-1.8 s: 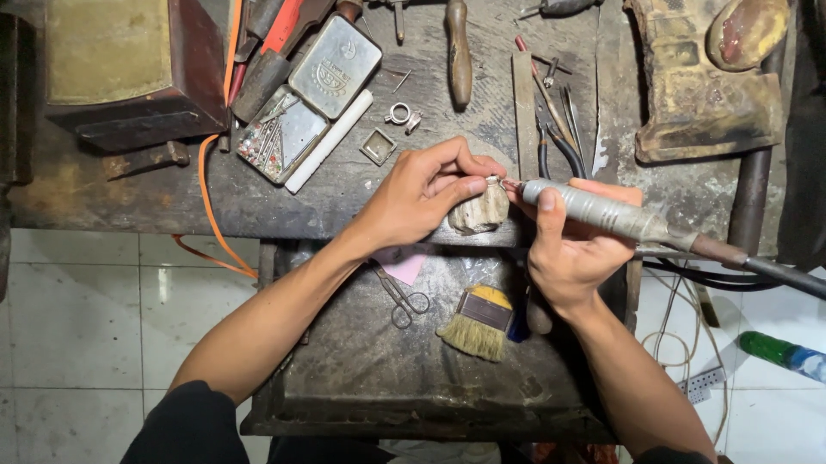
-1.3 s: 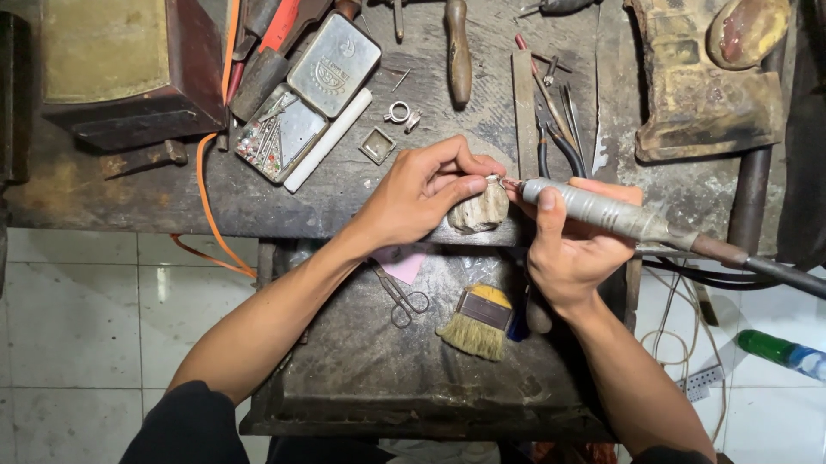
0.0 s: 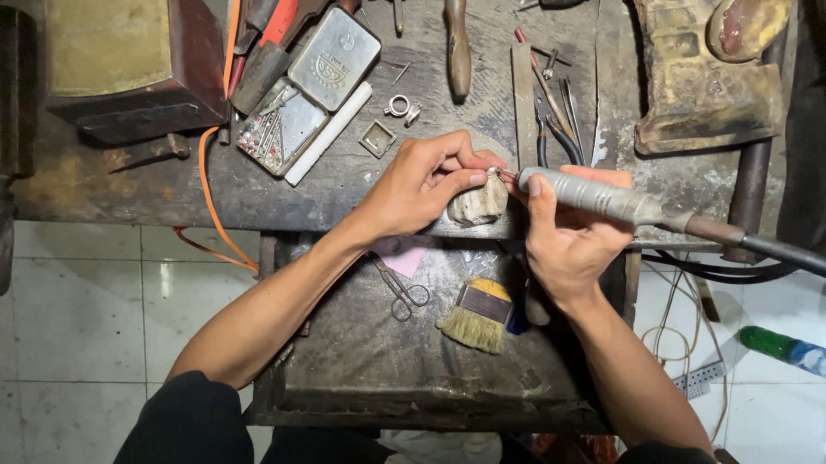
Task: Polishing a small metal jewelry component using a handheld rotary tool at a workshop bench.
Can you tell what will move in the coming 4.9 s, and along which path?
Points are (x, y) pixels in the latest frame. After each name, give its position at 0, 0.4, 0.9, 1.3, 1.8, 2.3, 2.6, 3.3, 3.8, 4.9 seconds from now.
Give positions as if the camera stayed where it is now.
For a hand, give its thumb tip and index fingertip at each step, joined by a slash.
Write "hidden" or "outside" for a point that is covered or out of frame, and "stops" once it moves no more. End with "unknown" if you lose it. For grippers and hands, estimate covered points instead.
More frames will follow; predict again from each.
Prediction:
silver rotary tool handpiece: (604, 200) (604, 197) (603, 196) (601, 205) (602, 209) (598, 118) (485, 58) (635, 150) (596, 220) (584, 227)
right hand: (521, 174)/(548, 175) (518, 172)/(547, 171) (524, 175)/(550, 173) (526, 178)/(565, 173) (521, 178)/(562, 173) (542, 110)/(553, 95) (426, 81)/(437, 57) (581, 132)/(598, 122) (542, 193)/(576, 190) (525, 195)/(565, 194)

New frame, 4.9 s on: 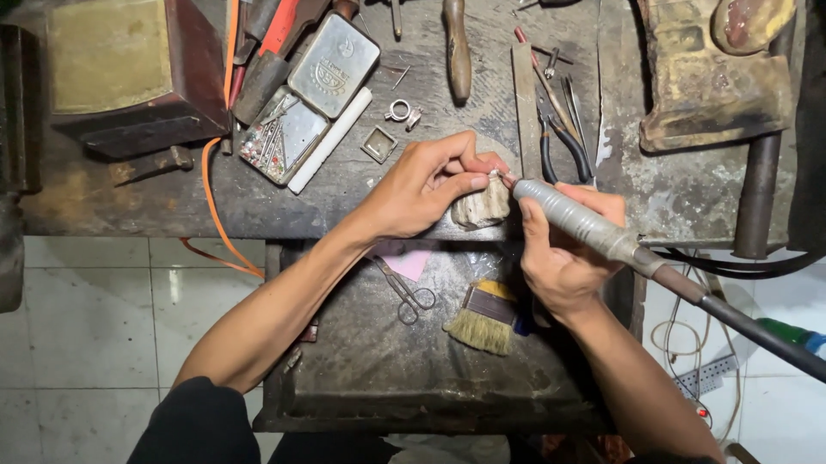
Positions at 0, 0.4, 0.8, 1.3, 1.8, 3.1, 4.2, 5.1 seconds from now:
silver rotary tool handpiece: (591, 228) (596, 217) (605, 216) (602, 214) (601, 204) (612, 210) (603, 210) (604, 206)
left hand: (488, 178)/(482, 179) (488, 179)/(482, 180) (487, 178)/(480, 178) (487, 181)/(479, 179) (489, 180)/(479, 181) (486, 180)/(498, 166) (485, 180)/(485, 161) (485, 180)/(483, 174)
right hand: (530, 197)/(571, 196) (522, 191)/(560, 190) (544, 187)/(580, 181) (529, 187)/(574, 181) (528, 184)/(562, 180) (542, 185)/(570, 180) (538, 185)/(569, 180) (525, 182)/(554, 177)

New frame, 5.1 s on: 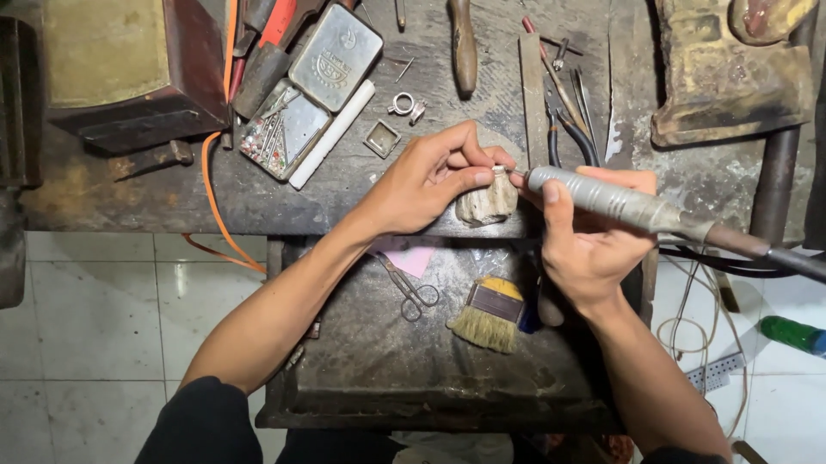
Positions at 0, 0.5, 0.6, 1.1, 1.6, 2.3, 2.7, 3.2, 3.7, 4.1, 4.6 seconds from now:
silver rotary tool handpiece: (614, 202) (607, 198) (608, 194) (613, 186) (647, 176) (508, 39) (458, 44) (648, 162) (627, 201) (623, 197) (618, 198)
left hand: (491, 175)/(489, 169) (495, 177)/(488, 175) (495, 177)/(488, 172) (494, 175)/(487, 172) (486, 172)/(478, 173) (485, 172)/(482, 171) (487, 170)/(485, 167) (484, 170)/(497, 164) (491, 176)/(503, 151) (494, 181)/(503, 156) (487, 173)/(490, 166)
right hand: (532, 177)/(563, 172) (528, 178)/(561, 170) (529, 177)/(566, 168) (541, 170)/(573, 164) (583, 157)/(613, 150) (451, 55)/(451, 39) (406, 63)/(409, 58) (592, 148)/(601, 138) (586, 180)/(598, 175) (563, 174)/(578, 170) (549, 174)/(569, 171)

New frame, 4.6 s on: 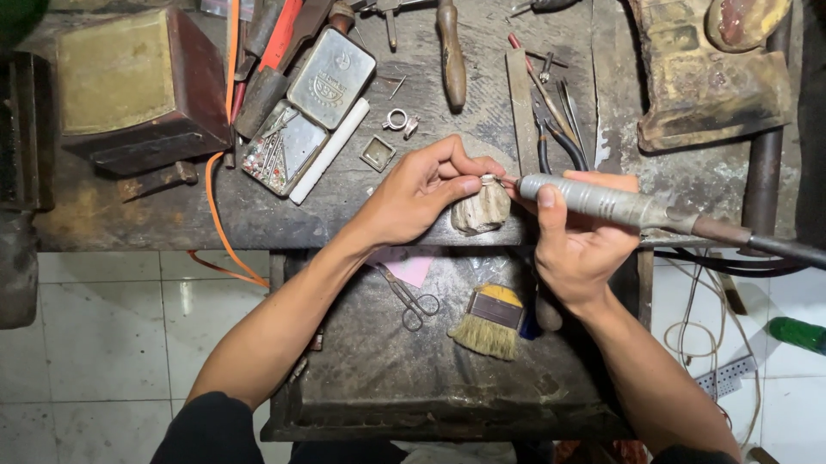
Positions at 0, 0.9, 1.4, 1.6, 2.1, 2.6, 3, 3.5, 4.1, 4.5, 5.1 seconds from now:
silver rotary tool handpiece: (607, 204) (598, 193) (605, 198) (604, 197) (610, 200) (610, 200) (607, 197) (608, 199) (604, 195) (605, 190) (605, 184)
right hand: (540, 183)/(559, 179) (526, 180)/(556, 177) (535, 180)/(555, 175) (536, 181)/(552, 176) (559, 180)/(567, 173) (545, 183)/(558, 174) (549, 180)/(559, 172) (537, 181)/(553, 172) (529, 181)/(552, 180) (524, 180)/(545, 179) (533, 175)/(554, 174)

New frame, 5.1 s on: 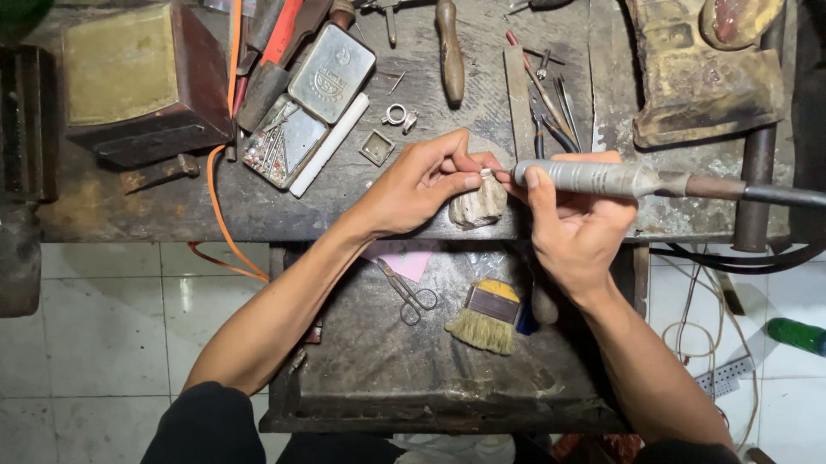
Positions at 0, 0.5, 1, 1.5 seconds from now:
right hand: (529, 169)/(550, 168) (524, 169)/(547, 167) (546, 167)/(557, 164) (538, 165)/(554, 164)

